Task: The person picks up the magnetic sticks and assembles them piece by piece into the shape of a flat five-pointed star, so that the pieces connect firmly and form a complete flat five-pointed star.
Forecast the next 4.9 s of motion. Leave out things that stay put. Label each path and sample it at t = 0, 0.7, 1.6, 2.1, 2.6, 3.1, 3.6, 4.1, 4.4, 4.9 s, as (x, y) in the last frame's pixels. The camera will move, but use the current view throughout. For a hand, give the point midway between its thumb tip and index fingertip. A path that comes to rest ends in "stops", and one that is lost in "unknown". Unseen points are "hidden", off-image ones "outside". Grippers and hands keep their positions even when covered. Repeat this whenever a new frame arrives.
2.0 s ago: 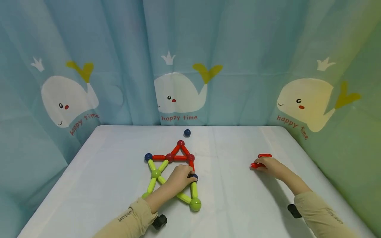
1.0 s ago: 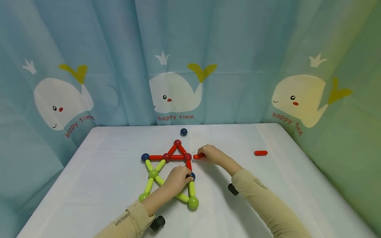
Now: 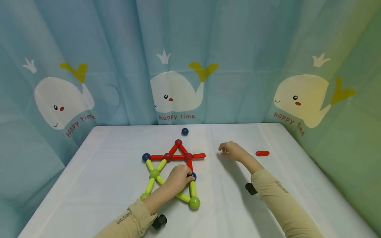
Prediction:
red magnetic stick: (263, 153) (263, 153) (262, 155) (263, 152) (264, 152) (260, 151) (244, 153) (224, 157) (212, 163) (201, 170)
right hand: (228, 153) (266, 153) (271, 156) (272, 154) (273, 153) (270, 153) (254, 154) (235, 159) (222, 164) (209, 172)

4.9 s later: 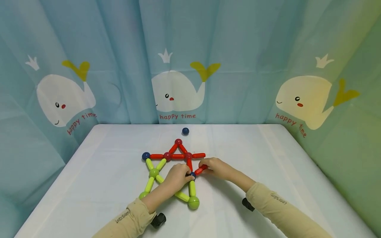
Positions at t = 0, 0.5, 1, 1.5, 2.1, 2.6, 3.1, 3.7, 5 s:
dark blue magnetic ball: (185, 132) (185, 132) (185, 132) (185, 132) (185, 132) (185, 132) (185, 131) (193, 136) (205, 146)
right hand: (209, 172) (209, 157) (206, 158) (206, 158) (204, 145) (200, 134) (193, 134) (200, 138) (211, 146)

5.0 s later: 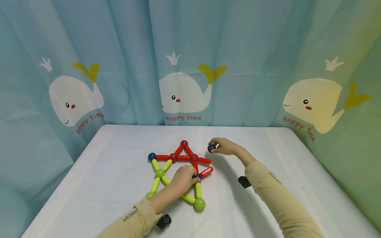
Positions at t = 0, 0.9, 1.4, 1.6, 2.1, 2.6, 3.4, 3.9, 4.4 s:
red magnetic stick: (205, 161) (205, 161) (205, 161) (205, 161) (205, 161) (204, 162) (220, 157) (218, 157) (220, 152)
red magnetic stick: (207, 172) (207, 172) (207, 172) (207, 172) (207, 172) (207, 172) (225, 167) (223, 166) (225, 161)
dark blue magnetic ball: (211, 148) (223, 154) (219, 165) (216, 165) (215, 165) (215, 167) hidden hidden hidden
red and green magnetic star frame: (176, 174) (176, 174) (176, 174) (176, 174) (176, 174) (176, 174) (200, 169) (198, 167) (201, 162)
left hand: (205, 181) (205, 181) (205, 181) (205, 182) (205, 181) (205, 181) (186, 170) (188, 167) (192, 160)
right hand: (217, 148) (228, 155) (224, 164) (221, 166) (218, 162) (215, 163) (231, 160) (229, 158) (230, 153)

